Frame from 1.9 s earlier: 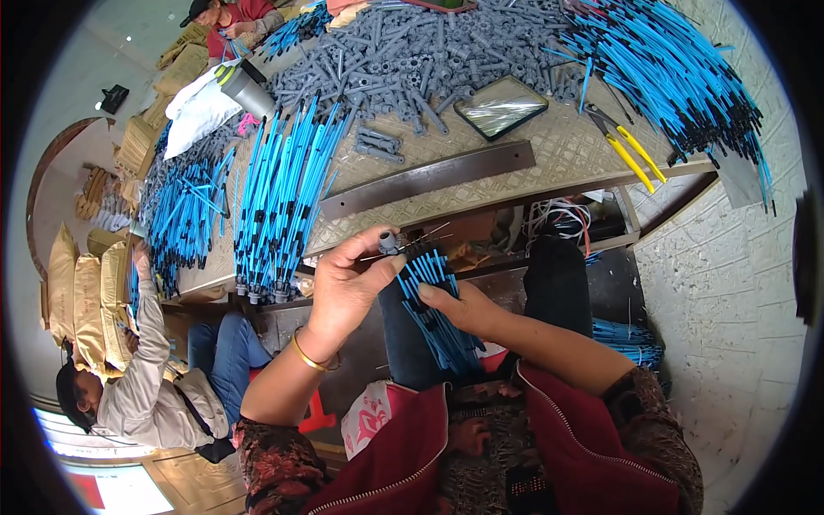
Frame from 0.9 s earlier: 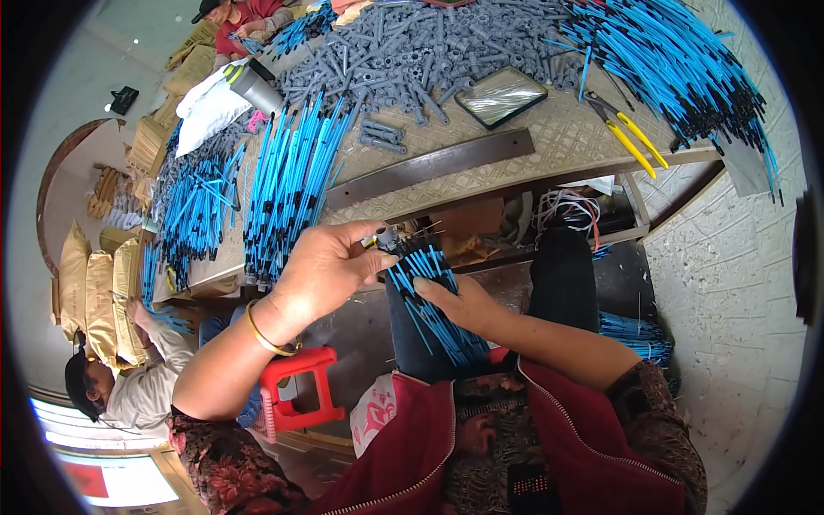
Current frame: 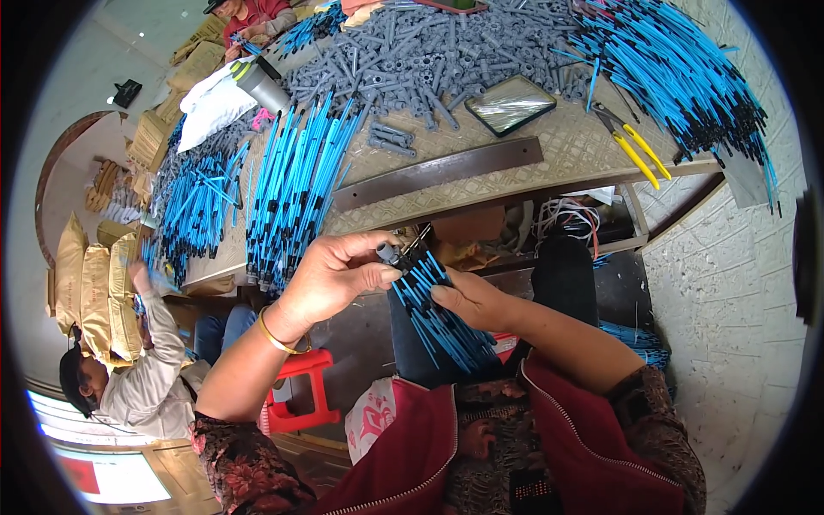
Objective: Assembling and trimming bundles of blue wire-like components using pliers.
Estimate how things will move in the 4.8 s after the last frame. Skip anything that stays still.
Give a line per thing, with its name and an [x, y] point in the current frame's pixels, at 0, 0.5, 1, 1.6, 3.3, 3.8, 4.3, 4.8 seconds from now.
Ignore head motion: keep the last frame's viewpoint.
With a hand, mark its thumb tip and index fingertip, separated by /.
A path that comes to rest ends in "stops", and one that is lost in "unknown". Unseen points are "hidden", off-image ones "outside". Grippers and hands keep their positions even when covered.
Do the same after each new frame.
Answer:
bundle of blue ribs with black joints: [435, 306] [440, 302] [435, 297] [447, 305] [433, 324] [453, 332] [483, 317] [466, 315]
short gray plastic hub cap: [388, 252] [386, 247] [391, 250] [394, 251] [354, 296] [424, 297] [458, 282] [439, 278]
left hand: [390, 275]/[398, 243] [401, 269]/[405, 245] [409, 269]/[411, 249] [415, 269]/[417, 243] [390, 283]/[380, 283] [449, 297]/[434, 291] [472, 284]/[465, 281] [461, 276]/[451, 274]
right hand: [434, 291]/[427, 291] [433, 287]/[430, 294] [431, 294]/[432, 289] [443, 280]/[447, 288] [443, 290]/[451, 279] [449, 305]/[437, 285] [497, 265]/[493, 253] [631, 152]/[643, 149]

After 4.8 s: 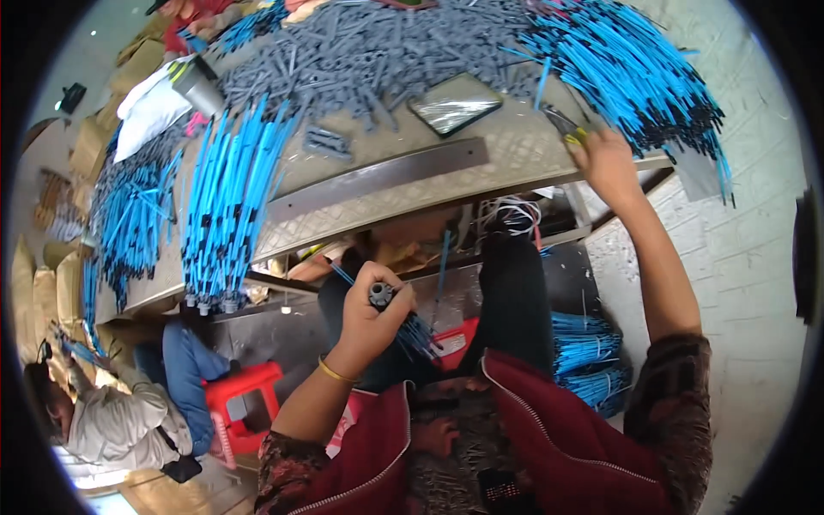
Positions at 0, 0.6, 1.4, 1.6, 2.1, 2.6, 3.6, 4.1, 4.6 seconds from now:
bundle of blue ribs with black joints: [413, 331] [417, 342] [408, 348] [407, 345] [408, 341] [418, 345] [423, 343] [416, 337] [394, 342]
yellow-handled pliers: [574, 133] [457, 274] [463, 348] [449, 325] [460, 339] [464, 347] [470, 340] [469, 325] [415, 303]
short gray plastic hub cap: [381, 295] [387, 313] [382, 339] [377, 330] [383, 327] [386, 332] [397, 336] [393, 330] [339, 314]
left hand: [405, 291]/[393, 289] [409, 310]/[397, 304] [420, 356]/[401, 324] [417, 353]/[401, 317] [421, 347]/[410, 314] [423, 358]/[414, 320] [438, 361]/[434, 329] [433, 342]/[428, 318] [326, 325]/[363, 256]
right hand: [576, 153]/[588, 150] [497, 282]/[476, 264] [488, 345]/[479, 344] [488, 358]/[461, 327] [503, 354]/[466, 333] [507, 369]/[465, 361] [495, 347]/[498, 362] [483, 344]/[484, 337] [418, 333]/[417, 316]

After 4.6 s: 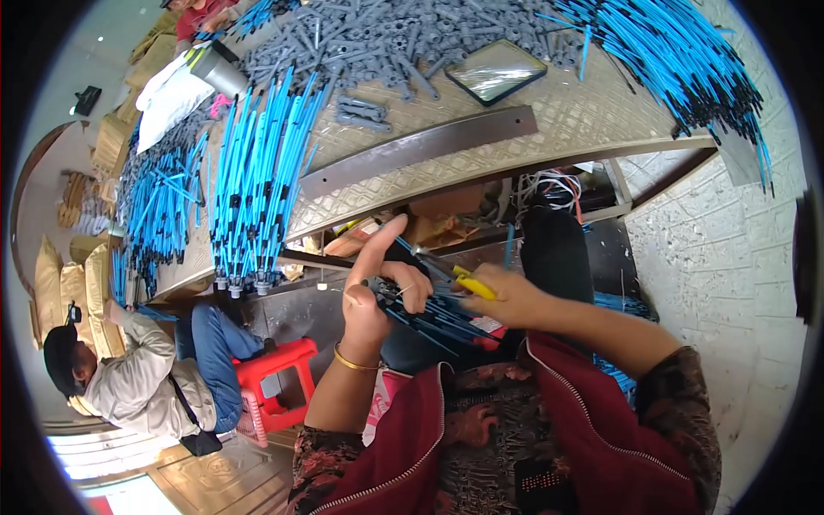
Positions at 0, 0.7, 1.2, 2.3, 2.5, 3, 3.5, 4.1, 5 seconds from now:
bundle of blue ribs with black joints: [440, 322] [440, 322] [448, 324] [457, 326] [458, 327] [470, 316] [470, 312] [462, 313] [469, 318]
yellow-handled pliers: [461, 278] [486, 302] [489, 300] [500, 332] [504, 292] [511, 319] [514, 316] [512, 283] [523, 313]
short gray plastic hub cap: [380, 291] [390, 296] [404, 296] [423, 305] [422, 289] [433, 287] [436, 286] [431, 271] [445, 300]
left hand: [367, 304]/[407, 228] [433, 303]/[422, 284] [445, 307]/[438, 290] [454, 341]/[457, 299] [466, 323]/[461, 282] [465, 324]/[464, 282] [468, 328]/[469, 288] [468, 312]/[467, 273] [477, 329]/[489, 297]
right hand: [463, 309]/[462, 291] [502, 327]/[480, 299] [513, 331]/[495, 312] [535, 345]/[510, 357] [539, 342]/[516, 340] [541, 323]/[519, 271] [548, 349]/[511, 323] [543, 328]/[516, 295] [546, 318]/[539, 336]

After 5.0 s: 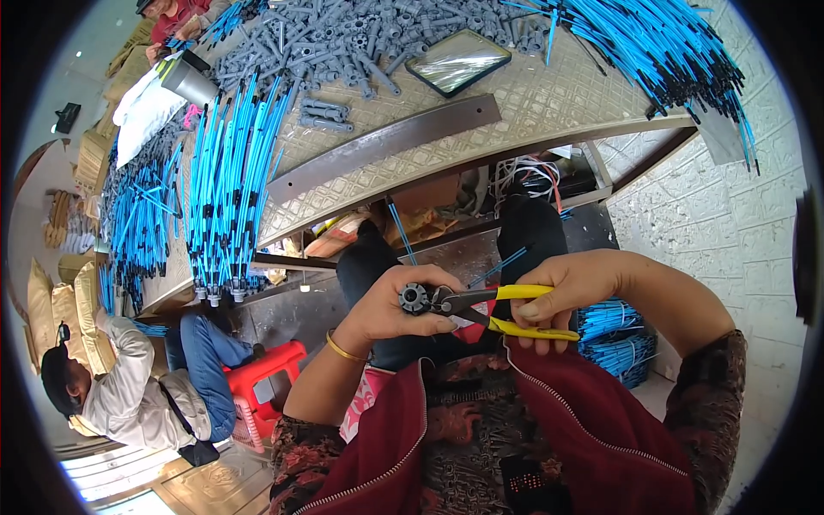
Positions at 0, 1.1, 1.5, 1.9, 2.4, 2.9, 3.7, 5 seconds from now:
bundle of blue ribs with black joints: [440, 315] [462, 317] [439, 304] [374, 315] [436, 301] [429, 364] [416, 348] [446, 342]
yellow-handled pliers: [494, 309] [597, 114] [583, 110] stops
short gray plastic hub cap: [415, 299] [458, 275] [374, 254] [266, 277] hidden hidden hidden hidden
left hand: [449, 327]/[460, 294] [486, 299]/[494, 243] [431, 281]/[429, 250] [292, 276]/[294, 269] [299, 298]/[316, 287] [366, 353]/[383, 346] [393, 325]/[401, 334] [358, 224]/[367, 220]
right hand: [519, 314]/[514, 331] [601, 148]/[607, 128] [613, 203]/[620, 173] [499, 301]/[483, 269] [419, 344]/[402, 280] [439, 396]/[435, 370] [433, 351]/[413, 309] [450, 357]/[451, 350]

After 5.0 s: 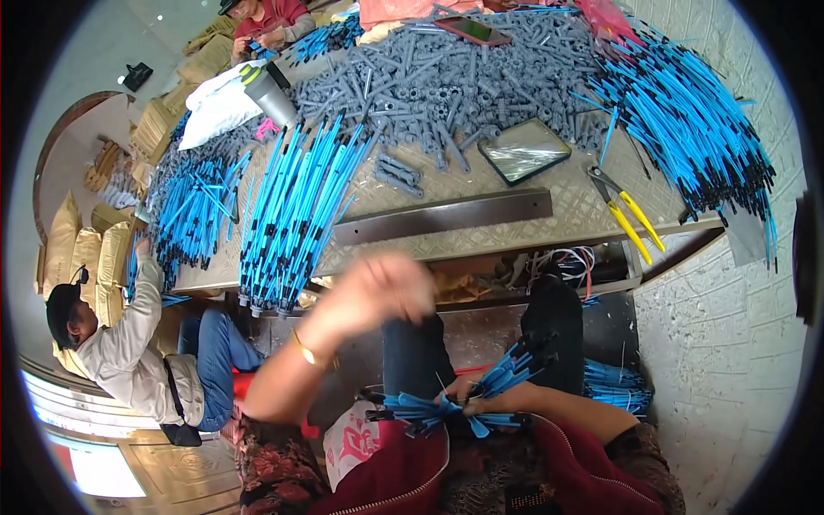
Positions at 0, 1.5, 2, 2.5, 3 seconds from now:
bundle of blue ribs with black joints: [461, 400] [438, 416] [441, 417] [440, 417] [445, 424]
left hand: [409, 286]/[416, 284] [429, 404]/[443, 393] [429, 406]/[445, 395] [424, 409]/[447, 396] [439, 426]/[448, 398]
right hand: [461, 414]/[463, 409] [445, 424]/[442, 403] stops

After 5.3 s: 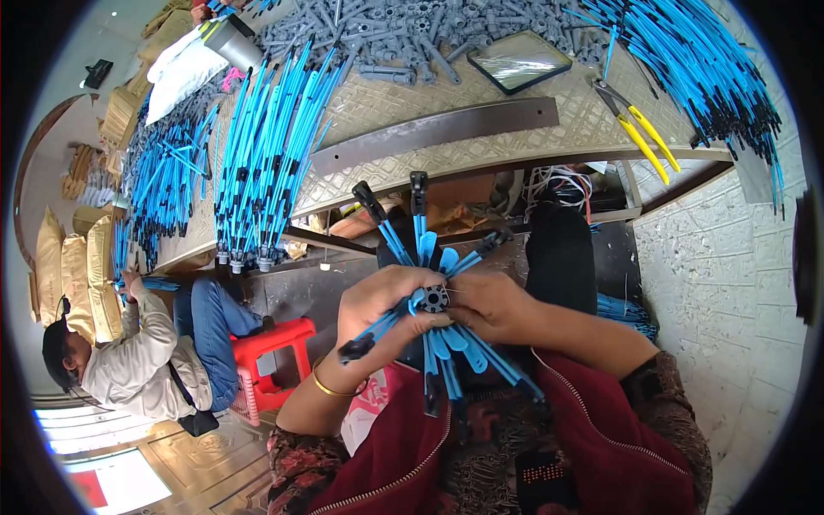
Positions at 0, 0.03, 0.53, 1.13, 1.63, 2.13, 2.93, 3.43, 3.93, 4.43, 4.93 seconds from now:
bundle of blue ribs with black joints: [433, 319] [435, 318] [442, 320] [433, 310] [435, 293] [403, 280] [422, 300] [425, 297] [413, 309] [420, 316] [422, 312]
yellow-handled pliers: [633, 126] [633, 126] [633, 126] [633, 126] [633, 126] [633, 126] [494, 262] [492, 267] [497, 303] [497, 329] [499, 325]
gray plastic runner tube: [434, 299] [438, 299] [438, 306] [422, 295] [425, 288] [393, 285] [409, 291] [413, 290] [407, 303] [413, 308] [414, 303]
left hand: [443, 319]/[435, 288] [447, 318]/[437, 288] [459, 312]/[452, 292] [444, 305]/[436, 283] [452, 297]/[440, 281] [437, 287]/[431, 280] [453, 319]/[450, 273] [455, 320]/[449, 281] [442, 328]/[440, 282] [443, 348]/[447, 297] [445, 339]/[450, 290]
right hand: [448, 322]/[438, 309] [448, 321]/[440, 308] [454, 317]/[453, 307] [486, 301]/[442, 279] [467, 304]/[461, 285] [602, 157]/[612, 144] [522, 268]/[512, 245] [517, 267]/[512, 251] [520, 313]/[510, 295] [533, 338]/[493, 310] [535, 354]/[496, 323]

